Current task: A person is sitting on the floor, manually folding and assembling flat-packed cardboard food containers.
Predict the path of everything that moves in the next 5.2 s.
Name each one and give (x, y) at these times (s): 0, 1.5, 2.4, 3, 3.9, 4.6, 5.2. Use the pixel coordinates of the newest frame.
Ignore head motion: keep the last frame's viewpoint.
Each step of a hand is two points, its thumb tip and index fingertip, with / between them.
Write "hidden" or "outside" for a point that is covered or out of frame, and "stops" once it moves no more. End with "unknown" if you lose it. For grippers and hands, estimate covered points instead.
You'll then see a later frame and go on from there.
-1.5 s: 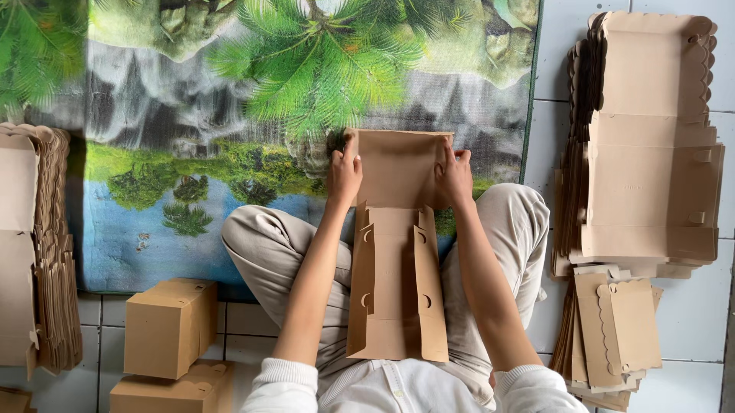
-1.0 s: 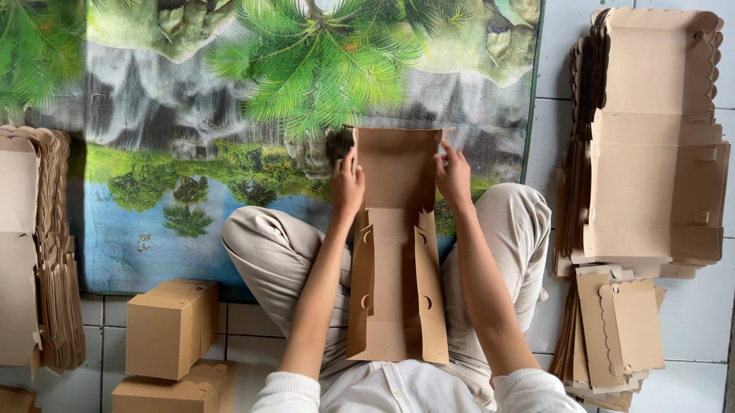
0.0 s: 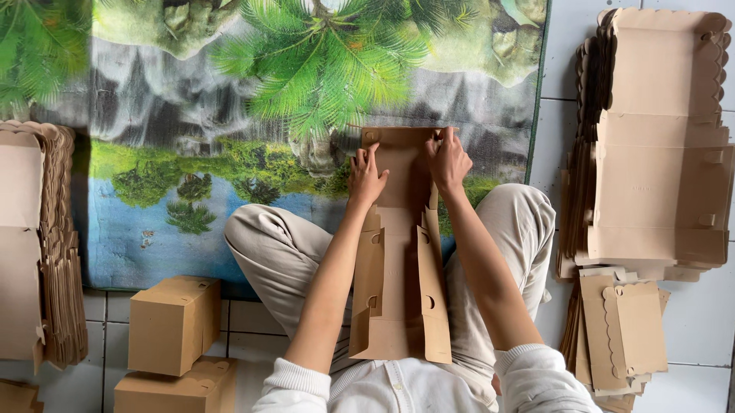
left hand: (386, 172)/(377, 145) (386, 171)/(377, 145) (387, 172)/(378, 146) (386, 172)/(378, 146) (380, 163)/(363, 131) (377, 160)/(363, 131) (372, 159)/(362, 133)
right hand: (431, 141)/(442, 138) (426, 140)/(438, 129) (432, 136)/(435, 129) (430, 169)/(435, 147) (428, 169)/(440, 131) (432, 173)/(439, 149) (435, 212)/(438, 193)

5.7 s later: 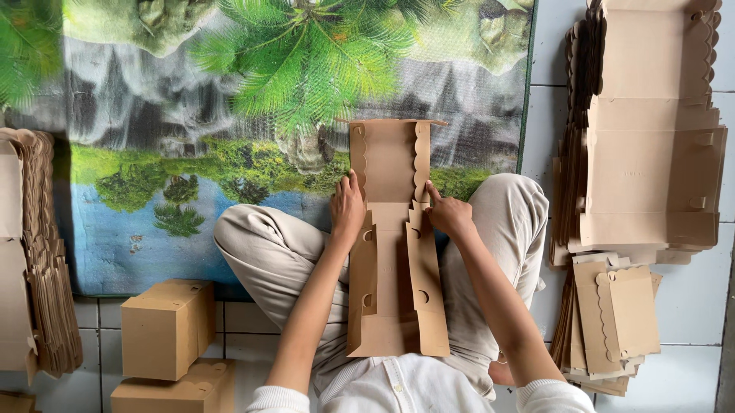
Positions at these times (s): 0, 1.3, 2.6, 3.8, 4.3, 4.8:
left hand: (357, 200)/(351, 172) (339, 190)/(330, 176) (363, 143)/(358, 116) (370, 144)/(361, 112) (353, 127)/(344, 100) (348, 121)/(352, 112)
right hand: (427, 207)/(429, 185) (444, 169)/(453, 148) (423, 143)/(423, 112) (409, 123)/(432, 113) (438, 111)/(437, 105) (433, 124)/(430, 117)

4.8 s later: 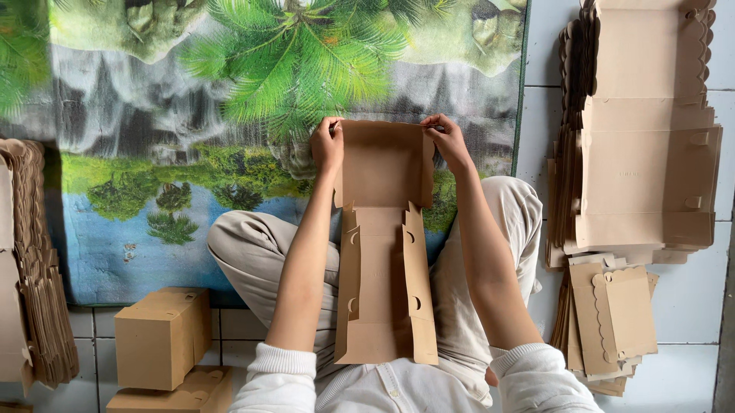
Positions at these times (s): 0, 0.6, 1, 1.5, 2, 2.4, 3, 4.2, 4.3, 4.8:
brown cardboard food box blank with scalloped lid: (381, 234) (381, 235) (380, 238) (380, 238) (382, 236) (381, 236) (380, 238) (371, 162) (370, 163) (367, 146)
left hand: (338, 128)/(342, 119) (335, 138)/(342, 134) (365, 147)/(372, 134) (372, 147)/(374, 133) (358, 144)/(353, 138) (347, 147)/(341, 143) (327, 179)/(326, 162) (336, 184)/(313, 165) (353, 199)/(327, 172) (323, 214)/(320, 194)
right hand: (425, 130)/(421, 123) (423, 140)/(418, 130) (396, 153)/(388, 135) (394, 151)/(379, 133) (386, 146)/(381, 133) (405, 151)/(397, 134) (407, 180)/(406, 173) (401, 193)/(419, 156) (391, 205)/(412, 165) (431, 190)/(424, 173)

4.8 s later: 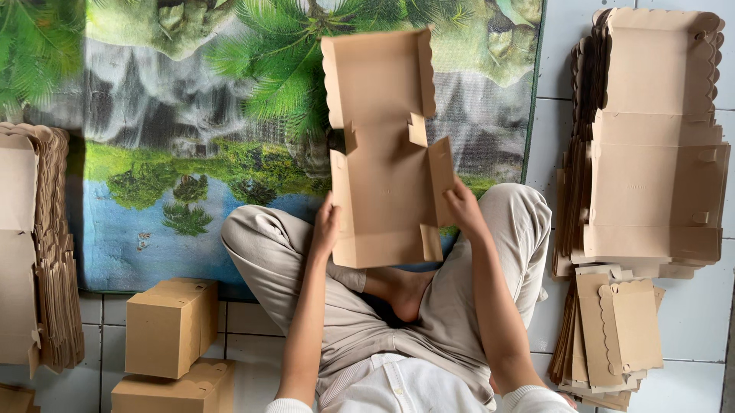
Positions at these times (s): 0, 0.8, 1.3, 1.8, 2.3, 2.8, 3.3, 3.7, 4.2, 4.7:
brown cardboard food box blank with scalloped lid: (385, 147) (385, 117) (385, 112) (401, 135) (402, 138) (392, 143) (392, 162) (397, 177) (401, 182) (403, 185)
left hand: (338, 210)/(335, 191) (343, 199)/(344, 204) (331, 194)/(336, 193) (306, 182)/(314, 176) (321, 184)/(314, 179) (306, 178)/(305, 180) (322, 189)/(310, 187) (317, 187)/(303, 181) (319, 187)/(305, 178) (348, 208)/(325, 190)
right hand: (445, 192)/(438, 175) (387, 209)/(385, 210) (401, 224)/(399, 186) (391, 201)/(404, 205) (405, 218)/(403, 209) (388, 219)/(393, 219) (421, 180)/(421, 157) (415, 212)/(419, 208) (395, 168)/(389, 136) (394, 185)/(391, 152)

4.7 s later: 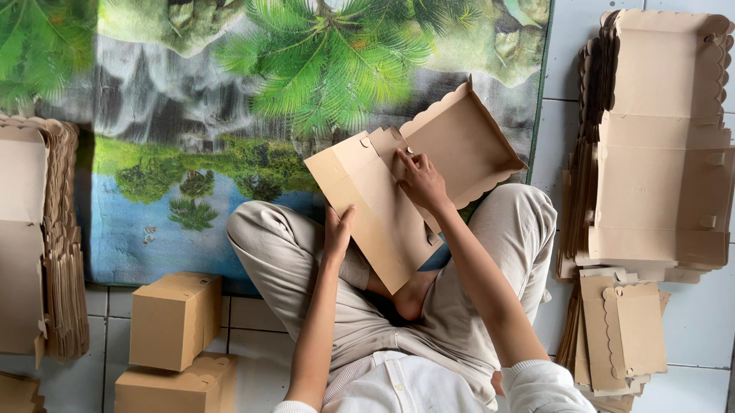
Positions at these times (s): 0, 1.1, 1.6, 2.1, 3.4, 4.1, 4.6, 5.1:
brown cardboard food box blank with scalloped lid: (409, 184) (392, 176) (395, 177) (406, 178) stops
left hand: (354, 206)/(331, 187) (426, 155)/(404, 137) (384, 183)/(371, 157) (390, 181)/(380, 156) (371, 175)/(373, 149) (380, 181)/(374, 154) (387, 190)/(382, 163) (387, 191)/(382, 164)
right hand: (401, 183)/(398, 151) (416, 188)/(420, 189) (418, 205)/(429, 198) (400, 177)/(418, 153) (396, 169)/(409, 141) (398, 173)/(407, 147) (396, 183)/(403, 155) (396, 184)/(402, 155)

